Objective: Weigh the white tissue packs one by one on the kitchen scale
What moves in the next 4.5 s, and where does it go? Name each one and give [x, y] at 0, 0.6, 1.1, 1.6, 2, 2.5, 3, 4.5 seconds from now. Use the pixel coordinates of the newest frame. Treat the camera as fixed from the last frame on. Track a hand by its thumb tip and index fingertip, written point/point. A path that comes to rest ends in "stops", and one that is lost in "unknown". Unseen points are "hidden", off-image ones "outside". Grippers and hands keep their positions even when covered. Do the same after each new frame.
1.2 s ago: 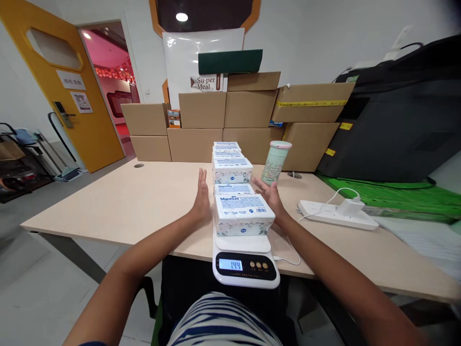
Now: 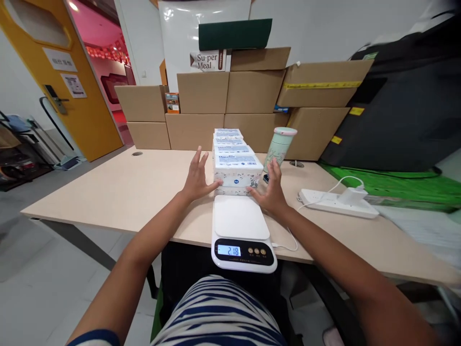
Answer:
white Manhua tissue pack: [238, 171] [238, 171] [237, 170] [237, 169] [238, 170] [238, 170] [252, 177] [243, 203]
left hand: [223, 184]/[208, 152] [226, 189]/[212, 157] [227, 187]/[220, 165] [227, 185]/[222, 168] [229, 183]/[224, 168] [225, 182]/[218, 168] [225, 198]/[217, 157] [205, 161]/[215, 175]
right hand: [247, 187]/[266, 162] [248, 184]/[265, 162] [248, 183]/[245, 174] unknown

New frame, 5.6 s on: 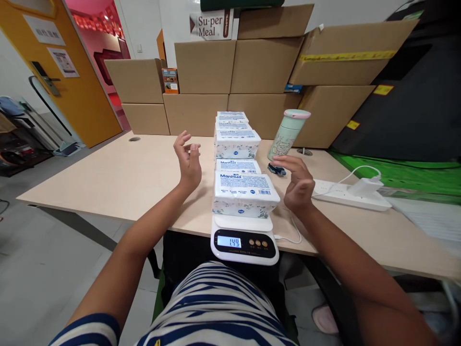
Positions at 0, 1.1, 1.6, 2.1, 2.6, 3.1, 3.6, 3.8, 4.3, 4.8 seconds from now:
white Manhua tissue pack: [244, 194] [168, 176] [190, 144] [199, 135] [196, 130] [202, 132] stops
white Manhua tissue pack: [238, 167] [238, 167] [238, 167] [238, 167] [238, 167] [238, 167] [234, 173] [235, 171] [250, 172] [241, 199]
left hand: [193, 145]/[191, 137] [177, 185]/[174, 165] [198, 157]/[196, 142] [209, 144]/[206, 132] [208, 140]/[208, 130] unknown
right hand: [304, 184]/[268, 165] [198, 193]/[188, 175] [261, 213]/[256, 186] [256, 193]/[248, 181] [252, 191]/[242, 182] [261, 166]/[261, 165] [238, 183]/[250, 159] [242, 177]/[251, 158] [259, 189]/[273, 167] [277, 189]/[254, 192]

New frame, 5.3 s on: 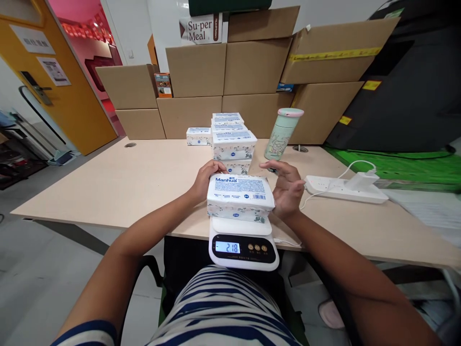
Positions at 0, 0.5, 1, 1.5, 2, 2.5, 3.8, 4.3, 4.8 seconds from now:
white Manhua tissue pack: [240, 197] [241, 199] [243, 199] [243, 199] [243, 199] [243, 199] [175, 124] [195, 121] [195, 121]
white digital kitchen scale: [243, 234] [243, 234] [243, 234] [243, 234] [243, 234] [243, 234] [243, 234] [239, 232] [243, 224]
left hand: [220, 166]/[222, 171] [216, 161]/[221, 162] [193, 150]/[200, 146] [196, 150]/[199, 146] [200, 151]/[203, 149] [223, 173]/[230, 164] [179, 135]/[162, 122] [195, 126]/[182, 111] [191, 134]/[188, 128]
right hand: [300, 183]/[265, 165] [301, 214]/[257, 179] [322, 162]/[289, 150] [310, 162]/[277, 155] [307, 166]/[275, 154] [306, 164]/[275, 156] [242, 186]/[235, 172] [239, 270]/[226, 221] [246, 248]/[233, 215]

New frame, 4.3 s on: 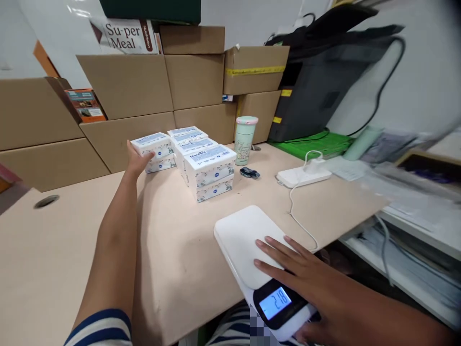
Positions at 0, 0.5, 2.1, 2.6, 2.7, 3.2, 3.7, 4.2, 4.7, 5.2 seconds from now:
white Manhua tissue pack: [153, 147] [152, 147] [162, 150] stops
white Manhua tissue pack: [211, 164] [211, 164] [211, 164] [211, 164] [211, 164] [214, 172] [237, 201] [242, 202] [248, 206] [249, 207]
white digital kitchen scale: [263, 264] [258, 251] [250, 225] [269, 244] stops
left hand: [154, 153]/[130, 139] [150, 163]/[143, 156] [143, 175]/[131, 172] [177, 179]/[172, 176] [198, 183]/[192, 170] [197, 183]/[193, 176] [218, 186]/[200, 207] [218, 187]/[206, 212] [220, 190]/[211, 214] [212, 191]/[206, 214]
right hand: [296, 322]/[254, 266] [280, 281]/[254, 251] [269, 276]/[249, 262] [248, 189]/[244, 156] [241, 168]/[243, 147] [241, 192]/[229, 171] [270, 177]/[264, 193] [264, 157]/[251, 176] [265, 165]/[250, 176] [264, 163]/[247, 178]

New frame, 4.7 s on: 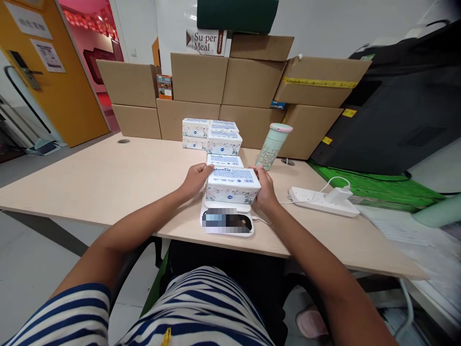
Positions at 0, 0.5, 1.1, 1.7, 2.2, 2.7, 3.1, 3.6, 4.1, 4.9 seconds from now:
white Manhua tissue pack: [233, 185] [232, 186] [234, 185] [234, 185] [234, 185] [234, 185] [234, 185] [234, 185] [228, 189] [220, 189]
left hand: [217, 164]/[203, 177] [212, 164]/[199, 176] [204, 158]/[192, 169] [204, 156]/[192, 168] [203, 156]/[191, 168] [204, 157]/[192, 168] [204, 157]/[193, 168] [203, 157]/[192, 168] [215, 163]/[219, 165] [215, 203]/[210, 184]
right hand: [262, 160]/[250, 169] [263, 160]/[247, 169] [281, 159]/[258, 166] [282, 159]/[260, 166] [281, 159]/[259, 167] [281, 159]/[259, 167] [279, 159]/[259, 166] [280, 159]/[258, 166] [251, 172]/[245, 164] [235, 182]/[245, 156]

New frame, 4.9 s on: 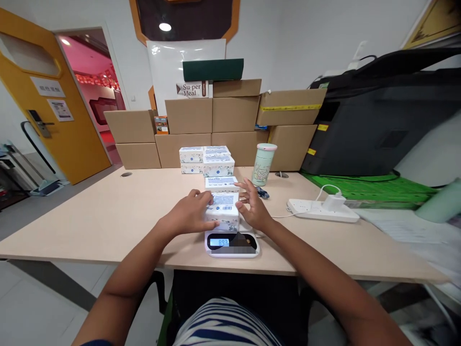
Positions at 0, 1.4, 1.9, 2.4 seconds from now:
white Manhua tissue pack: [222, 211] [195, 173] [191, 173] [190, 173]
left hand: [219, 226]/[212, 207] [195, 168]/[195, 173] [196, 169]/[182, 162] [217, 176]/[224, 176]

